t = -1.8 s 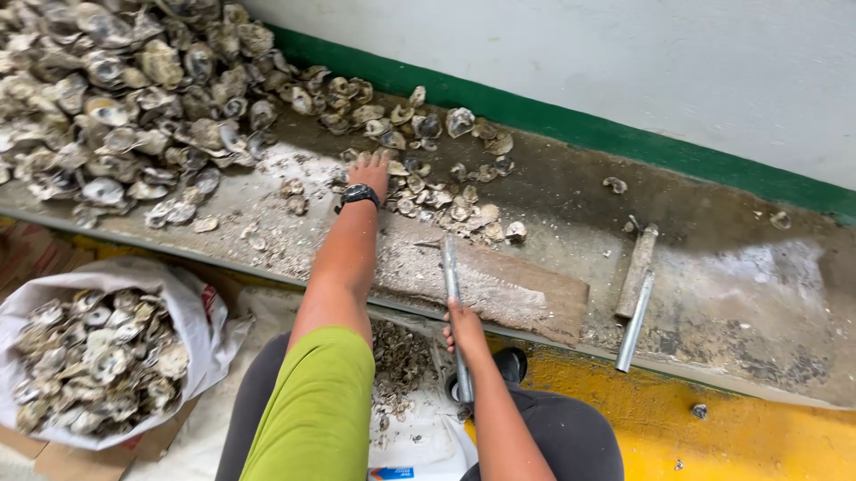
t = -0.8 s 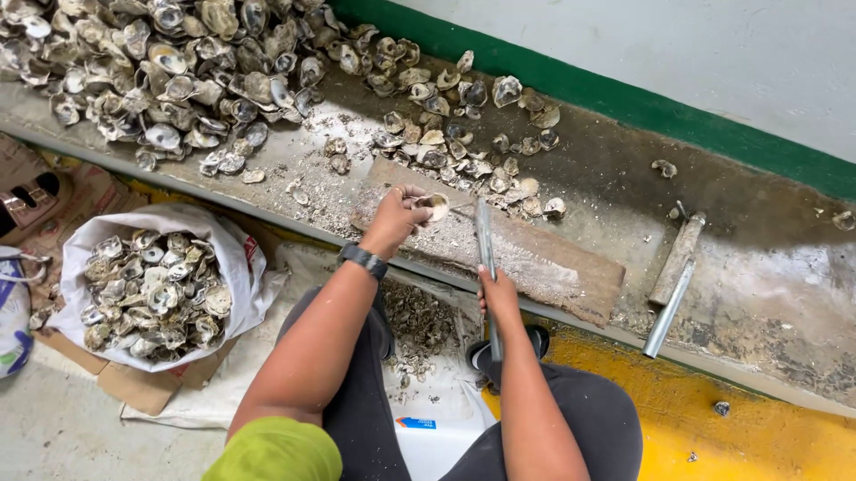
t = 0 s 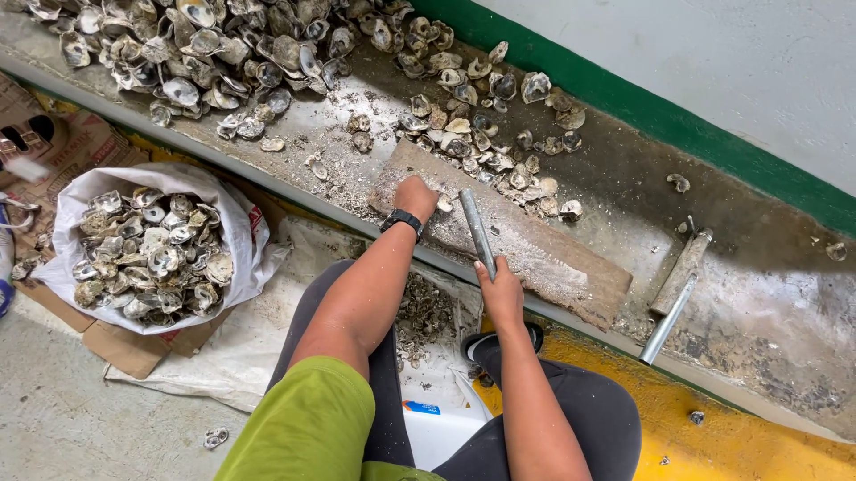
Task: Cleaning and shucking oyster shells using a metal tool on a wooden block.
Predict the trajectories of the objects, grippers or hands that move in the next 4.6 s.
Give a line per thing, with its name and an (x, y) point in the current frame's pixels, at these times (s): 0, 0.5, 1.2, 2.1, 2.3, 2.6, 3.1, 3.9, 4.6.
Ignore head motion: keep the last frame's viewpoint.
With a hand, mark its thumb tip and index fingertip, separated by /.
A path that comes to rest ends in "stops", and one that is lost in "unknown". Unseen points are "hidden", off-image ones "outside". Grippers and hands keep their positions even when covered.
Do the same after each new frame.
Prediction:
metal pipe tool with spike: (487, 262) (477, 265) (500, 258) (504, 263) (501, 253) (490, 256) (494, 253) (495, 253) (507, 253)
oyster shell: (440, 203) (441, 203) (443, 196) (447, 186) (439, 186) (438, 184) (439, 187) (438, 186) (463, 188)
left hand: (436, 192)/(423, 192) (438, 195)/(427, 195) (439, 196)/(441, 194) (452, 197)/(456, 180) (431, 198)/(442, 183) (433, 195)/(441, 186) (435, 193)/(441, 188) (437, 199)/(442, 188) (451, 177)/(459, 185)
right hand: (477, 262)/(490, 267) (469, 270)/(484, 269) (492, 248)/(484, 257) (495, 253)/(493, 266) (491, 251)/(497, 265) (482, 255)/(486, 268) (486, 252)/(489, 265) (489, 252)/(492, 267) (500, 250)/(498, 262)

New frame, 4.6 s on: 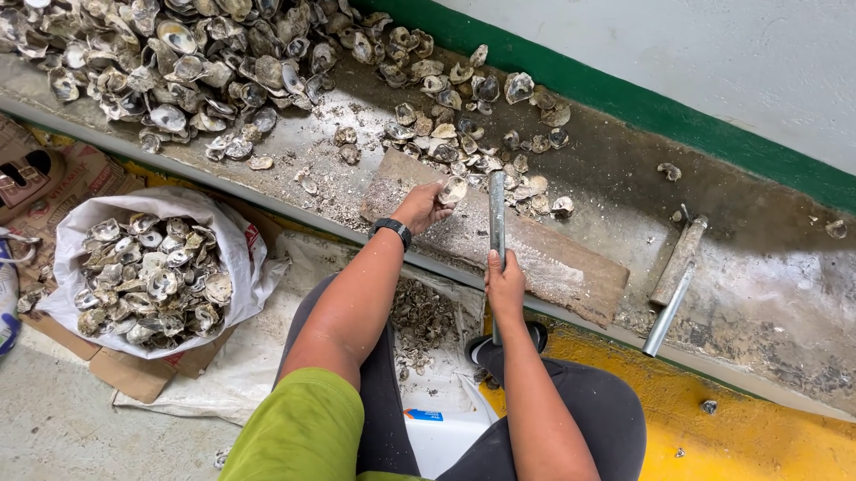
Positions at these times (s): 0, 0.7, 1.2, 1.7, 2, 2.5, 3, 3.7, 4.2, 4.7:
metal pipe tool with spike: (498, 254) (488, 264) (506, 250) (495, 275) (494, 275) (497, 275) (493, 272) (491, 266) (486, 257) (472, 263)
oyster shell: (452, 191) (453, 195) (448, 186) (279, 223) (178, 251) hidden hidden hidden hidden hidden
oyster shell: hidden hidden hidden hidden hidden hidden (391, 127) (431, 173) (429, 210) (430, 208)
left hand: (439, 181)/(448, 189) (455, 185)/(458, 186) (439, 173)/(444, 185) (270, 205)/(265, 210) (196, 257)/(157, 251) (393, 131)/(381, 115) (387, 143)/(388, 123) (435, 167)/(439, 164) (416, 209)/(418, 207) (419, 210)/(424, 205)
right hand: (490, 250)/(489, 262) (482, 251)/(478, 264) (491, 248)/(498, 253) (496, 257)/(485, 270) (495, 257)/(485, 271) (496, 257)/(484, 270) (493, 255)/(482, 268) (481, 253)/(481, 262) (480, 258)/(480, 259) (467, 268)/(476, 274)

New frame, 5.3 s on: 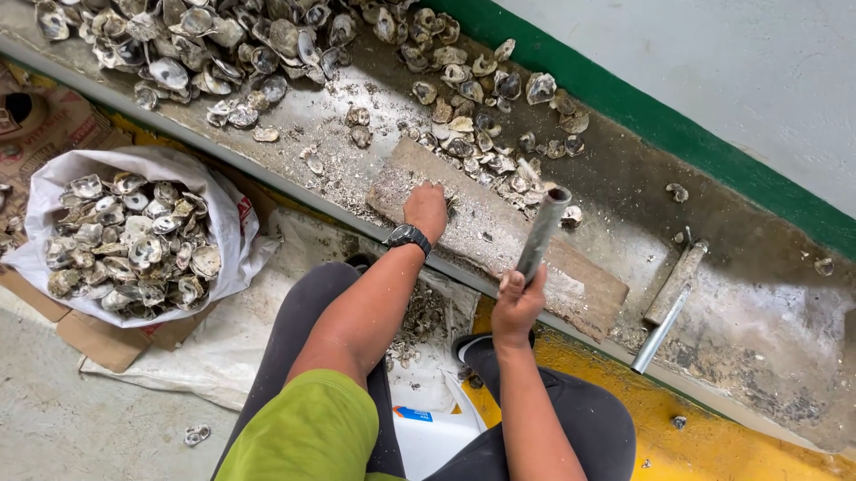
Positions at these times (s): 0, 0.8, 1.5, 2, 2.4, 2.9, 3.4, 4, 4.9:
metal pipe tool with spike: (527, 265) (499, 252) (485, 260) (500, 253) (488, 256) (495, 256) (487, 258) (505, 252) (495, 256)
left hand: (433, 202)/(438, 197) (435, 184)/(438, 178) (442, 188)/(438, 181) (443, 189)/(435, 183) (445, 191)/(436, 185) (445, 190)/(436, 185) (440, 190)/(436, 186) stops
right hand: (518, 276)/(513, 269) (493, 257)/(495, 267) (478, 264)/(488, 272) (495, 258)/(495, 270) (482, 261)/(489, 270) (503, 256)/(500, 260) (487, 260)/(492, 272) (502, 256)/(497, 267) (489, 258)/(487, 270)

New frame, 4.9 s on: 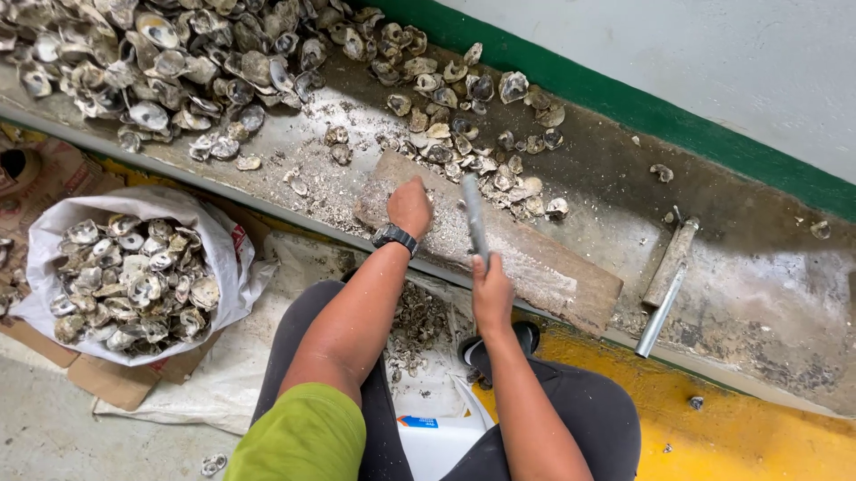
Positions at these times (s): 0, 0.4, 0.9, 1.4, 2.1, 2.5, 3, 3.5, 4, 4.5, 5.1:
metal pipe tool with spike: (481, 254) (503, 256) (509, 253) (486, 256) (471, 263) (468, 269) (498, 247) (476, 260) (528, 257) (498, 280) (493, 284)
oyster shell: (428, 195) (423, 187) (410, 193) (431, 206) (432, 210) (434, 208) (437, 208) (432, 205) (426, 170) (415, 163) (163, 247)
left hand: (418, 193)/(419, 191) (426, 191)/(428, 180) (406, 192)/(394, 180) (421, 200)/(413, 194) (419, 203)/(415, 202) (422, 203)/(416, 197) (424, 203)/(417, 200) (427, 203)/(419, 198) (436, 173)/(427, 167) (412, 167)/(404, 155) (194, 255)/(158, 252)
right hand: (475, 257)/(476, 269) (500, 258)/(492, 257) (506, 253)/(497, 258) (482, 259)/(482, 270) (465, 266)/(479, 272) (458, 268)/(467, 276) (492, 252)/(488, 263) (471, 262)/(480, 274) (527, 247)/(515, 254) (501, 261)/(488, 274) (492, 267)/(484, 279)

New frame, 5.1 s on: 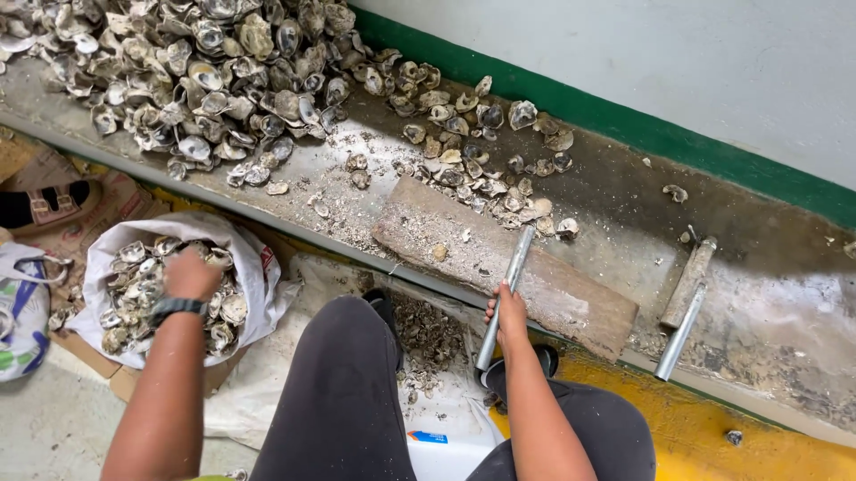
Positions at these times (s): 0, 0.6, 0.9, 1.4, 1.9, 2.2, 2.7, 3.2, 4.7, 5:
metal pipe tool with spike: (506, 297) (506, 294) (505, 289) (502, 283) (482, 284) (511, 282) (483, 297) (513, 279) (499, 276) (496, 279)
oyster shell: hidden (476, 155) (470, 163) (429, 217) (443, 228) (445, 227) (445, 224) (447, 218) (450, 206) (452, 206)
left hand: (229, 262)/(199, 259) (486, 182)/(477, 167) (473, 168)/(463, 167) (429, 228)/(422, 204) (430, 222)/(438, 217) (430, 222)/(438, 220) (433, 222)/(441, 218) (435, 220)/(444, 212) (436, 204)/(446, 205) (436, 206)/(446, 207)
right hand: (505, 280)/(497, 292) (507, 276)/(497, 287) (506, 273)/(496, 285) (494, 273)/(491, 285) (473, 285)/(480, 297) (501, 287)/(503, 285) (485, 283)/(475, 298) (511, 271)/(498, 279) (495, 281)/(490, 290) (489, 282)/(489, 287)

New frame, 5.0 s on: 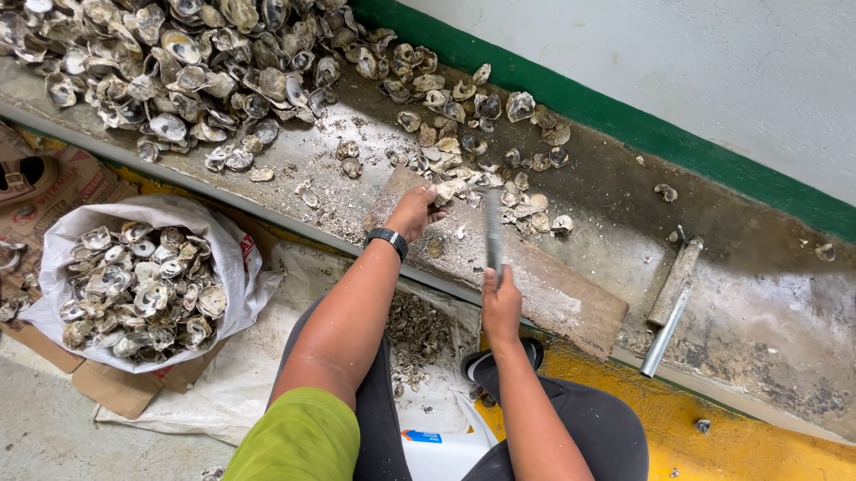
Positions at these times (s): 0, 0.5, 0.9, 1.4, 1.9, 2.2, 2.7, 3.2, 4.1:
metal pipe tool with spike: (495, 267) (484, 273) (499, 280) (495, 287) (504, 274) (504, 276) (512, 273) (497, 282) (485, 266)
oyster shell: (447, 191) (430, 192) (269, 212) hidden hidden hidden hidden hidden hidden
oyster shell: hidden hidden hidden hidden hidden (446, 104) (461, 139) (420, 211) (426, 209)
left hand: (431, 191)/(441, 192) (424, 191)/(425, 188) (279, 208)/(266, 210) (263, 195)/(232, 176) (455, 104)/(455, 75) (457, 105)/(434, 100) (467, 139)/(464, 140) (412, 227)/(417, 214) (421, 208)/(419, 209)
right hand: (489, 270)/(487, 275) (482, 266)/(475, 284) (506, 264)/(488, 279) (503, 271)/(486, 283) (513, 260)/(495, 269) (513, 261)/(494, 272) (521, 260)/(501, 270) (500, 268)/(485, 280) (479, 271)/(481, 272)

